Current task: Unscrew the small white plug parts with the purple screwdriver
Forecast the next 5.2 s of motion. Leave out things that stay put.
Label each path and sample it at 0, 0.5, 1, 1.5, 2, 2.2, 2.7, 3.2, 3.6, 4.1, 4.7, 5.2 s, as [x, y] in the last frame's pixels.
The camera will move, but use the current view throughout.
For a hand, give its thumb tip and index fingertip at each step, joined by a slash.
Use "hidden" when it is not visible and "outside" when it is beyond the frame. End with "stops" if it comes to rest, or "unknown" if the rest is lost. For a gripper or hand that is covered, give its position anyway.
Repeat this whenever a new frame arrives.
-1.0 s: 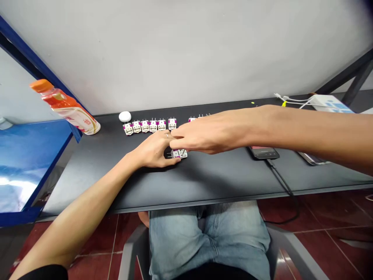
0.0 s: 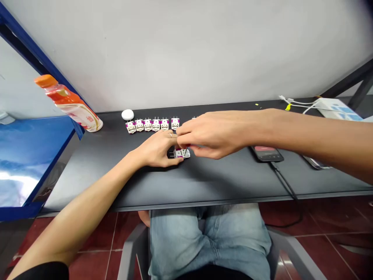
purple screwdriver: [187, 148] [189, 145] [189, 142] [189, 144] [188, 149] [188, 145] [187, 149] [193, 147] [190, 146] [188, 145] [189, 146] [195, 133]
left hand: [181, 157]/[181, 152] [181, 157]/[180, 153] [181, 157]/[179, 153] [181, 157]/[180, 152] [182, 157]/[181, 152] [181, 157]/[181, 152] [181, 157]/[180, 151] [185, 157]/[186, 148] [184, 156]/[184, 152] [184, 156]/[185, 152] [183, 156]/[186, 152] [184, 149]/[183, 150]
right hand: [191, 146]/[191, 149] [190, 148]/[184, 151] [188, 147]/[187, 148] [187, 147]/[187, 148] [187, 145]/[187, 148] [186, 147]/[185, 147] [187, 145]/[185, 147] [190, 148]/[182, 152] [188, 146]/[185, 150] [188, 147]/[184, 150] [191, 146]/[186, 152] [195, 138]/[194, 143]

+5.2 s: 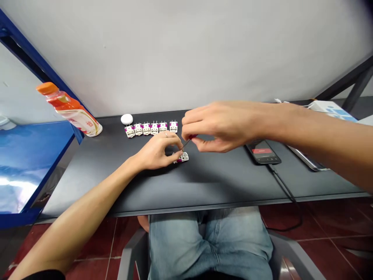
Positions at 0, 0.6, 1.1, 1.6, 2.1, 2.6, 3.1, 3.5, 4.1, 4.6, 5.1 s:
purple screwdriver: [191, 138] [195, 128] [187, 147] [191, 132] [192, 131] [199, 132] [198, 134] [206, 129] [200, 132] [199, 138] [199, 138]
white and magenta plug part: [181, 158] [180, 157] [182, 155] [183, 135] [186, 124] stops
white and magenta plug part: hidden [194, 126] [194, 126] [194, 126] [194, 126] [194, 129] [187, 152] stops
left hand: [181, 153]/[181, 154] [160, 136]/[166, 133] [155, 130]/[159, 131] [157, 133]/[162, 135] [159, 133]/[164, 136] [159, 134]/[164, 136] [173, 144]/[177, 142] [185, 158]/[191, 150] [186, 159]/[189, 150] stops
right hand: [192, 142]/[190, 147] [201, 141]/[192, 139] [192, 160]/[175, 152] [183, 142]/[182, 131] [185, 134]/[185, 130] [191, 130]/[193, 128] [196, 132]/[191, 136] [199, 121]/[198, 118] [191, 132]/[186, 123] [195, 136]/[181, 126] [189, 140]/[186, 134]

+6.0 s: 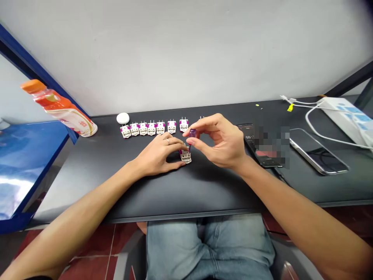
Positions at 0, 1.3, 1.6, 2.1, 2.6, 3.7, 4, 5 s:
right hand: [186, 141]/[189, 129] [194, 136]/[189, 128] [193, 136]/[190, 126] [190, 141]/[190, 130] [192, 137]/[188, 121] [192, 137]/[187, 124] [191, 138]/[187, 124] [195, 133]/[184, 124]

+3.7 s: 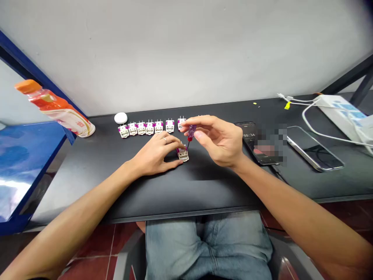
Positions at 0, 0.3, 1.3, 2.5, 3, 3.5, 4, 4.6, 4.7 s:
right hand: [190, 136]/[185, 124] [189, 138]/[184, 123] [193, 132]/[182, 123] [195, 126]/[190, 111] [188, 131]/[187, 128] [184, 130]/[193, 133] [185, 129]/[193, 134] [186, 138]/[189, 141] [184, 136]/[192, 136]

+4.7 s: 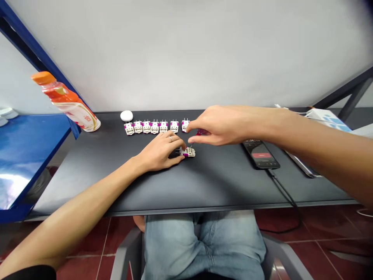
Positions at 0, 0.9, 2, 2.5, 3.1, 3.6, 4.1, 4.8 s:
purple screwdriver: [198, 135] [197, 132] [197, 136] [200, 135] [202, 137] [196, 148] [194, 148] [197, 145]
left hand: [183, 155]/[184, 152] [185, 157]/[192, 156] [185, 157]/[189, 155] [185, 157]/[189, 155] [174, 141]/[174, 142] [186, 157]/[185, 150] stops
right hand: [189, 136]/[197, 137] [198, 136]/[197, 139] [195, 136]/[194, 141] [198, 135]/[201, 142] [200, 139]/[200, 146] [193, 143]/[205, 144] [194, 144]/[204, 147] [192, 146]/[191, 147]

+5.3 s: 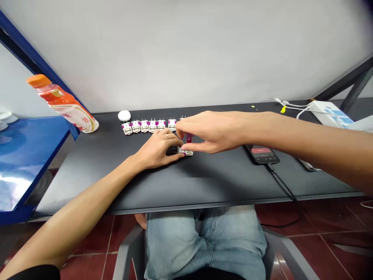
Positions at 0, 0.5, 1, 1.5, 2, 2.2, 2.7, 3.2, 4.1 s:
right hand: [183, 147]/[187, 142] [187, 137]/[190, 142] [189, 140]/[192, 142] [191, 140]/[193, 142] [189, 143]/[191, 143] [190, 139]/[197, 144] [192, 142]/[190, 146] [189, 140]/[189, 139] [192, 141]/[200, 145]

